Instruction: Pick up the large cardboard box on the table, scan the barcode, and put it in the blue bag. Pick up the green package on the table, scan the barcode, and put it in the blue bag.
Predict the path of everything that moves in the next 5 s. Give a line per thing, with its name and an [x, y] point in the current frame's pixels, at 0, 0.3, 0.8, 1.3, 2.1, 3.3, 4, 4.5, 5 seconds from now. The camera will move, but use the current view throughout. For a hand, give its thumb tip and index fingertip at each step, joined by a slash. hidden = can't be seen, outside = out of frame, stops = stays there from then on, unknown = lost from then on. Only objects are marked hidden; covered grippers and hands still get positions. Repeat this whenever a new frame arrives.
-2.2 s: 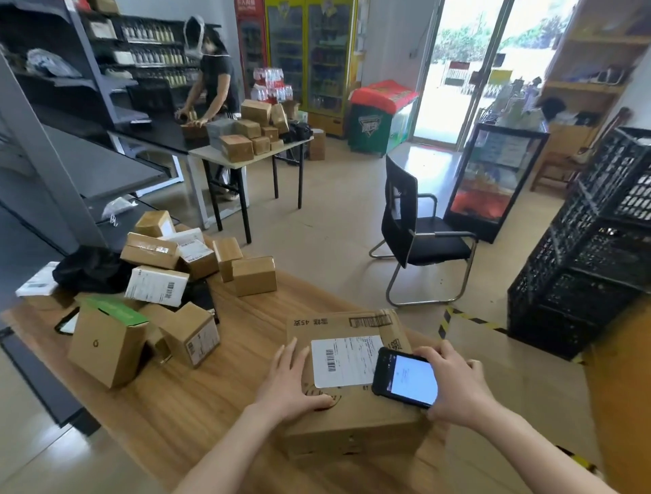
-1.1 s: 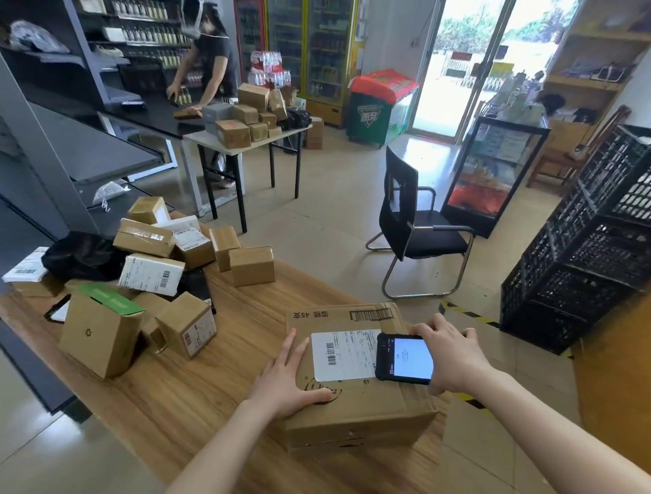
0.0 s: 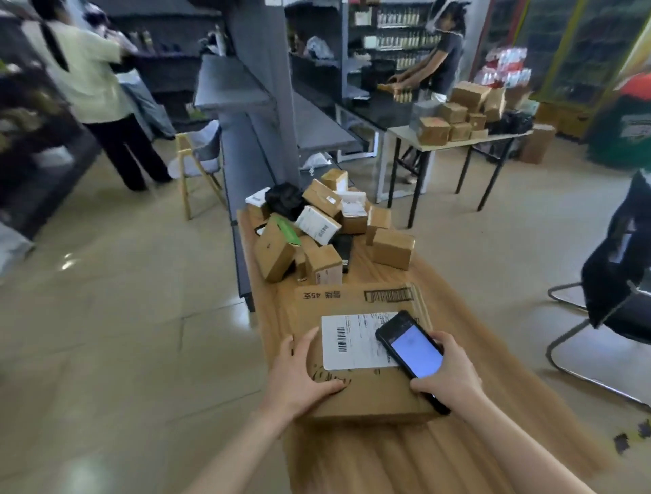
black handheld barcode scanner: [413, 351] [289, 380] outside hidden outside outside outside outside [187, 406]
large cardboard box: [358, 351] [230, 415] outside hidden hidden outside outside hidden hidden
left hand: [346, 385]/[315, 324] [222, 462]/[166, 405] unknown
right hand: [409, 386]/[430, 333] [293, 423]/[303, 354] outside unknown

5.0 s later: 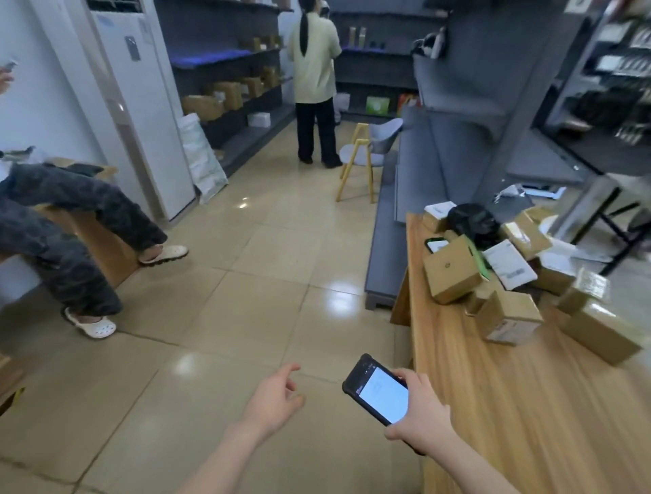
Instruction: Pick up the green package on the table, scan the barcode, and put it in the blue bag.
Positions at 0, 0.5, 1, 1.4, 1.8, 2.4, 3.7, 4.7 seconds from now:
black handheld barcode scanner: [380, 393] [443, 322] [496, 301] [506, 288] [500, 290] [515, 332] outside [617, 480]
cardboard package with green edges: [455, 269] [455, 269] [455, 269] [456, 277] [453, 283] [453, 305] [575, 455] [576, 460]
left hand: [302, 402]/[300, 371] [376, 304]/[378, 280] [439, 276]/[452, 253] [452, 259]/[485, 242] [451, 254]/[487, 252] [446, 275]/[472, 272] [537, 410]/[605, 414] [537, 403]/[619, 410]
right hand: [383, 432]/[390, 372] [431, 333]/[465, 313] [481, 311]/[519, 298] [492, 296]/[529, 283] [484, 293]/[523, 292] [490, 334]/[541, 337] outside [587, 480]/outside

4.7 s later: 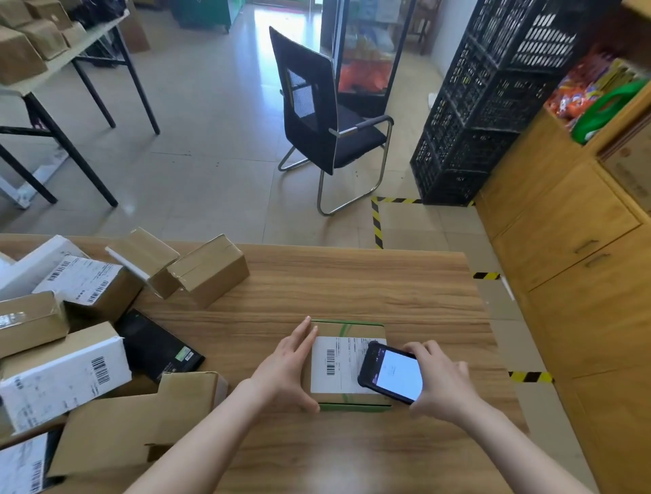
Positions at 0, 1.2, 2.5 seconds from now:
black handheld barcode scanner: [394, 373] outside outside
cardboard package with green edges: [348, 365] outside outside
left hand: [319, 408]/[314, 320] outside outside
right hand: [407, 407]/[402, 346] outside outside

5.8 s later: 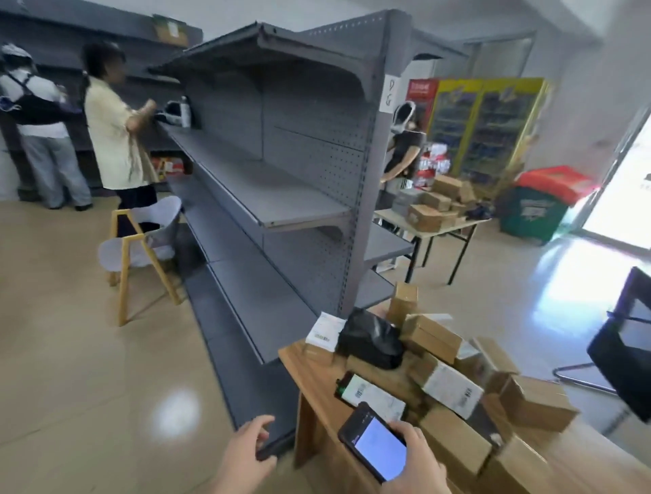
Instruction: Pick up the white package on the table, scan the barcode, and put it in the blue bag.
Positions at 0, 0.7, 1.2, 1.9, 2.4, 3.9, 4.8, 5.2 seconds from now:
black handheld barcode scanner: [375, 444] [390, 390] [369, 375] [331, 329] [337, 337] hidden hidden hidden
white-topped package: [324, 337] [324, 337] [327, 330] [303, 326] [303, 326] hidden hidden hidden
left hand: [277, 462]/[275, 421] [346, 367]/[327, 341] [336, 346]/[323, 321] [287, 336]/[297, 306] [286, 334]/[300, 304] unknown
right hand: [364, 437]/[388, 407] [384, 412]/[403, 377] [357, 385]/[382, 365] [333, 344]/[341, 310] [338, 355]/[347, 319] unknown

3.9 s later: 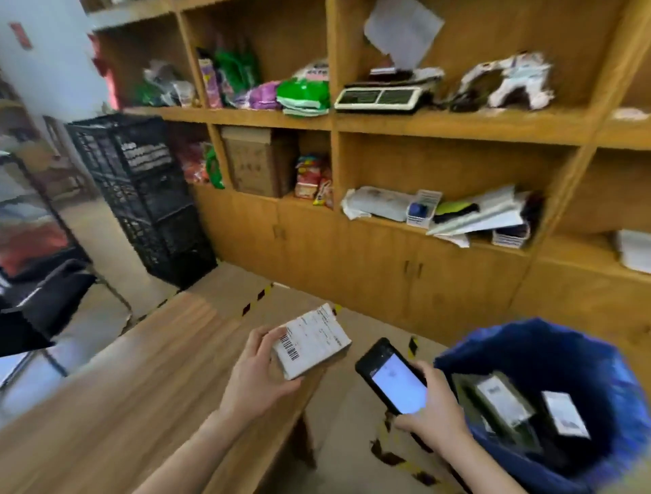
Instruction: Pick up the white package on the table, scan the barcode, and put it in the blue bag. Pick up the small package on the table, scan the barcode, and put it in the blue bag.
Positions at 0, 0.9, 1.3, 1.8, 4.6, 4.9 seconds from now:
black handheld barcode scanner: [394, 381] [588, 400] [569, 412] [553, 404] hidden [50, 462]
white-topped package: [310, 341] [514, 364] [516, 383] stops
left hand: [307, 377]/[285, 325] [517, 375]/[505, 348] [525, 398]/[508, 371] [511, 398]/[498, 371] unknown
right hand: [389, 419]/[408, 361] [579, 406]/[600, 400] [561, 420]/[581, 412] [546, 414]/[563, 404] unknown

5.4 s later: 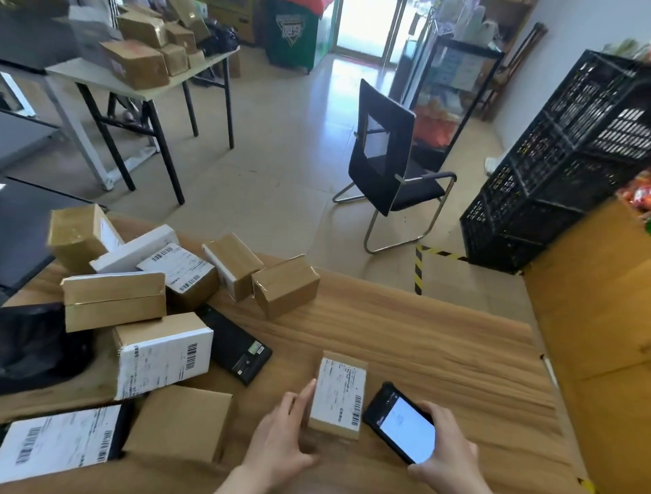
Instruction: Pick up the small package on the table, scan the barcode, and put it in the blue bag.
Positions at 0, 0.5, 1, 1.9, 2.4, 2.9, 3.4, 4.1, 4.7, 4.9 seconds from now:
black handheld barcode scanner: [403, 426] [422, 443] [453, 454] outside outside hidden hidden outside hidden hidden
small brown cardboard package: [338, 395] [346, 399] [357, 398] outside outside outside outside outside outside outside
left hand: [322, 458]/[315, 375] [330, 438]/[357, 361] [339, 434]/[366, 360] outside/[553, 459] outside outside outside outside outside unknown
right hand: [404, 466]/[414, 397] [435, 485]/[428, 410] outside/[460, 414] outside outside unknown

